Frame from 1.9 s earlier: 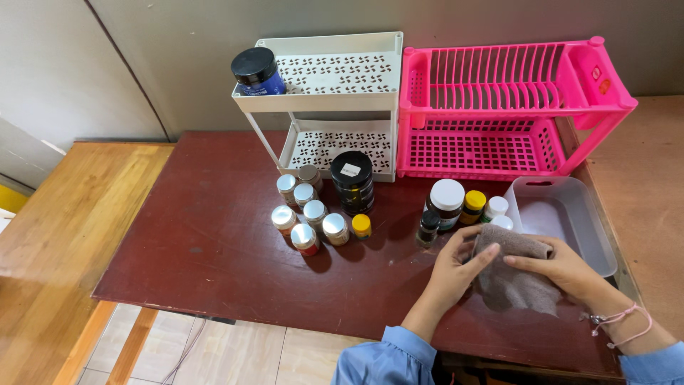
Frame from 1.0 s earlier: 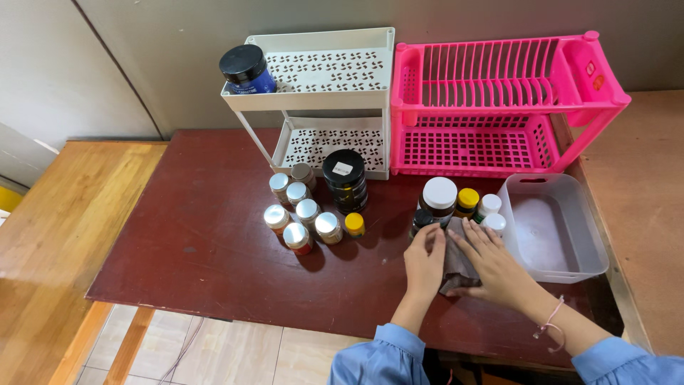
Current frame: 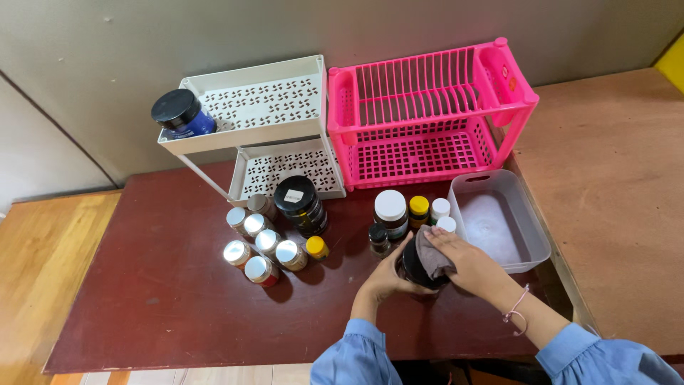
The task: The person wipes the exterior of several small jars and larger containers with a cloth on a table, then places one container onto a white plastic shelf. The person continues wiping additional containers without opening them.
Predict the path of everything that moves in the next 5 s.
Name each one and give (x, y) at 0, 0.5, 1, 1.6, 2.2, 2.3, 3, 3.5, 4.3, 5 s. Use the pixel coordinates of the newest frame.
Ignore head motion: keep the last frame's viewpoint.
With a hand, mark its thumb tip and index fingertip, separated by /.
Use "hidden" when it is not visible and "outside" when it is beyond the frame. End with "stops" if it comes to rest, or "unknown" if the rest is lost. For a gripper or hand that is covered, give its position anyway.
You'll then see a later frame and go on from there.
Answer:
grey cloth: (432, 253) (430, 252) (429, 254) (421, 269) (397, 279) (400, 262) (405, 259) (402, 259) (395, 271) (403, 247)
large black jar with plain black lid: (419, 265) (419, 266) (420, 267) (414, 259) (395, 260) (396, 278) (398, 275) (396, 275) (394, 265) (401, 272)
left hand: (425, 293)/(414, 234) (398, 241)/(412, 230) (399, 236)/(416, 233) (397, 234)/(413, 237) (377, 239)/(393, 241) stops
right hand: (443, 271)/(425, 230) (424, 273)/(431, 226) (435, 272)/(423, 236) (426, 285)/(407, 254) (406, 294)/(384, 266) (411, 279)/(391, 251) (415, 275)/(396, 246) (413, 274)/(395, 246) (408, 280)/(387, 264) (418, 256)/(399, 235)

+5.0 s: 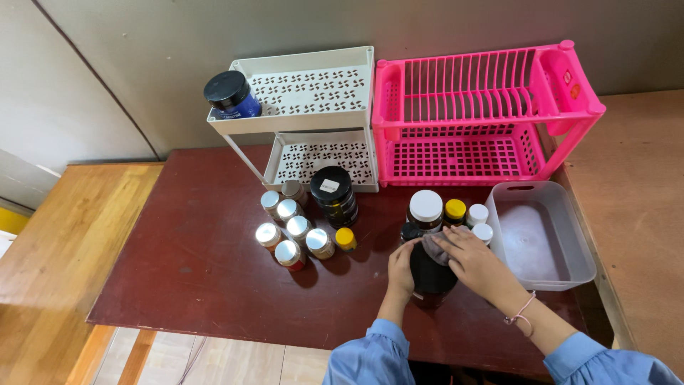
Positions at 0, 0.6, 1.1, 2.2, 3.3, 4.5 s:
grey cloth: (436, 248) (434, 256) (457, 240) (437, 260) (463, 233) (482, 253)
large black jar with plain black lid: (431, 274) (430, 276) (446, 264) (412, 260) (464, 280) (453, 275)
left hand: (409, 242)/(425, 239) (413, 242)/(429, 240) (458, 256)/(434, 225) (412, 261)/(390, 225) (487, 302)/(468, 230) (472, 304)/(464, 243)
right hand: (451, 260)/(434, 236) (447, 271)/(425, 253) (465, 251)/(461, 231) (457, 275)/(433, 241) (482, 227)/(472, 234) (474, 239)/(465, 243)

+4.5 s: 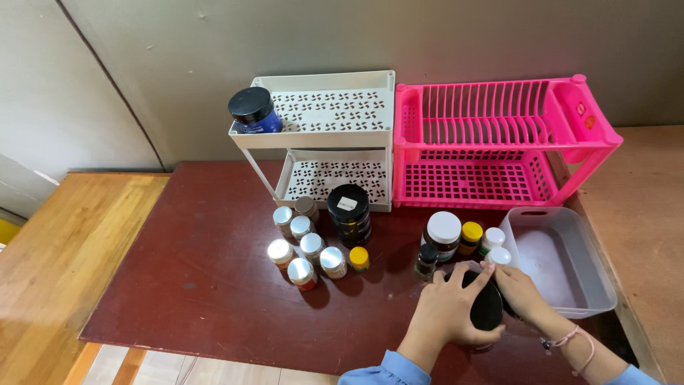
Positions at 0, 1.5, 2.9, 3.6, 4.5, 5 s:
grey cloth: (498, 280) (458, 336) (427, 313) (423, 302) (413, 295) (420, 291)
large black jar with plain black lid: (479, 303) (429, 306) (429, 305) (416, 325) (412, 284) (401, 285)
left hand: (501, 333)/(490, 270) (443, 329)/(438, 276) (420, 335)/(436, 275) (420, 350)/(425, 280) (403, 304)/(406, 259) (402, 302)/(403, 256)
right hand: (490, 266)/(480, 269) (465, 311)/(451, 314) (413, 323)/(423, 313) (413, 310)/(435, 284) (393, 297)/(417, 283) (399, 283)/(423, 273)

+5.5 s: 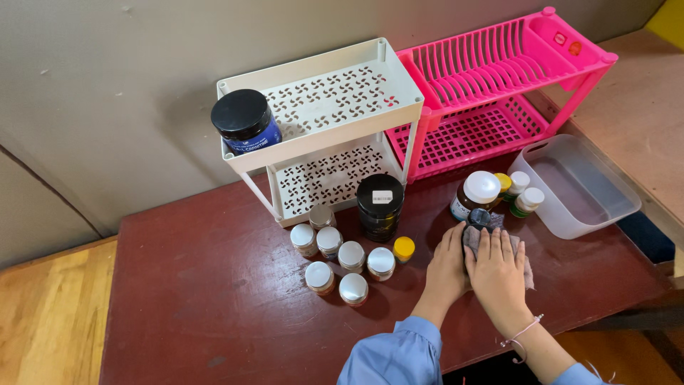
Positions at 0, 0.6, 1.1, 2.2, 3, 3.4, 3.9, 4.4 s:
grey cloth: (492, 248) (490, 247) (486, 250) (484, 243) (481, 254) (524, 204) (481, 231) (481, 221)
large black jar with plain black lid: (471, 248) (471, 248) (478, 239) (479, 235) (485, 238) (487, 245) stops
left hand: (479, 267)/(462, 223) (471, 254)/(462, 222) (481, 269)/(463, 220) (482, 262)/(462, 217) (483, 268)/(464, 217) (496, 282)/(463, 218) stops
right hand: (468, 249)/(487, 231) (467, 250)/(486, 231) (468, 260)/(482, 236) (469, 255)/(481, 232) (480, 268)/(485, 244) (518, 213)/(527, 198) (477, 238)/(489, 231) (473, 223)/(486, 221)

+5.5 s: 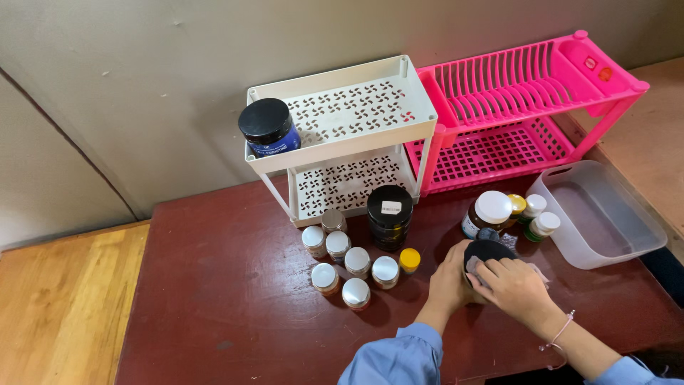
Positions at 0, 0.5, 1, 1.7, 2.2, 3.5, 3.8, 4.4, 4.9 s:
grey cloth: (483, 269) (485, 273) (483, 260) (491, 252) (479, 267) (486, 248) (491, 244) (497, 237) (483, 266)
large black jar with plain black lid: (486, 261) (487, 262) (485, 267) (482, 276) (486, 265) (484, 273) (490, 274) (497, 272) (488, 263)
left hand: (491, 295)/(472, 241) (492, 288)/(472, 243) (499, 300)/(474, 242) (497, 308)/(472, 244) (495, 301)/(477, 244) (499, 306)/(475, 242) (499, 309)/(476, 243) (500, 310)/(478, 244) (497, 300)/(480, 245)
right hand: (471, 278)/(481, 270) (473, 279)/(480, 271) (473, 271)/(478, 264) (478, 252)/(492, 252) (469, 272)/(480, 267) (474, 254)/(488, 251) (479, 246)/(497, 245) (486, 239)/(497, 233) (478, 277)/(478, 260)

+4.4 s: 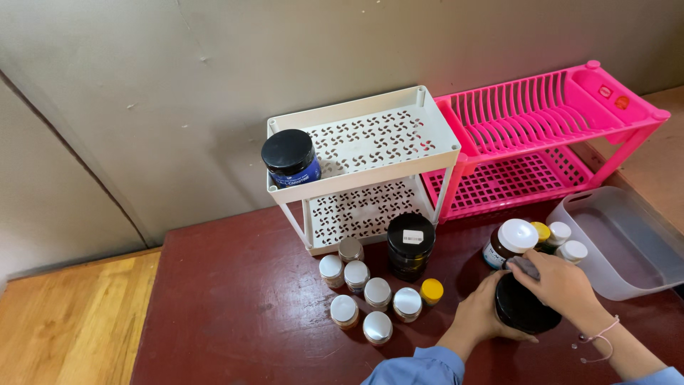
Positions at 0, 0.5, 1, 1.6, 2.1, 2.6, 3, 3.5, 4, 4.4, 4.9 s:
grey cloth: (525, 266) (511, 297) (519, 297) (518, 308) (525, 306) (532, 290) (519, 279) (492, 281) (537, 255) (578, 303) (507, 294)
large black jar with plain black lid: (525, 304) (516, 293) (517, 299) (519, 297) (517, 295) (517, 302) (518, 302) (507, 309) (523, 295) (533, 301) (516, 311)
right hand: (513, 268)/(523, 262) (506, 309)/(505, 290) (514, 306)/(508, 284) (510, 313)/(515, 296) (517, 309)/(525, 294) (523, 294)/(532, 283) (511, 282)/(520, 270) (483, 290)/(494, 277) (523, 255)/(535, 259) (568, 278)/(563, 283) (499, 297)/(502, 279)

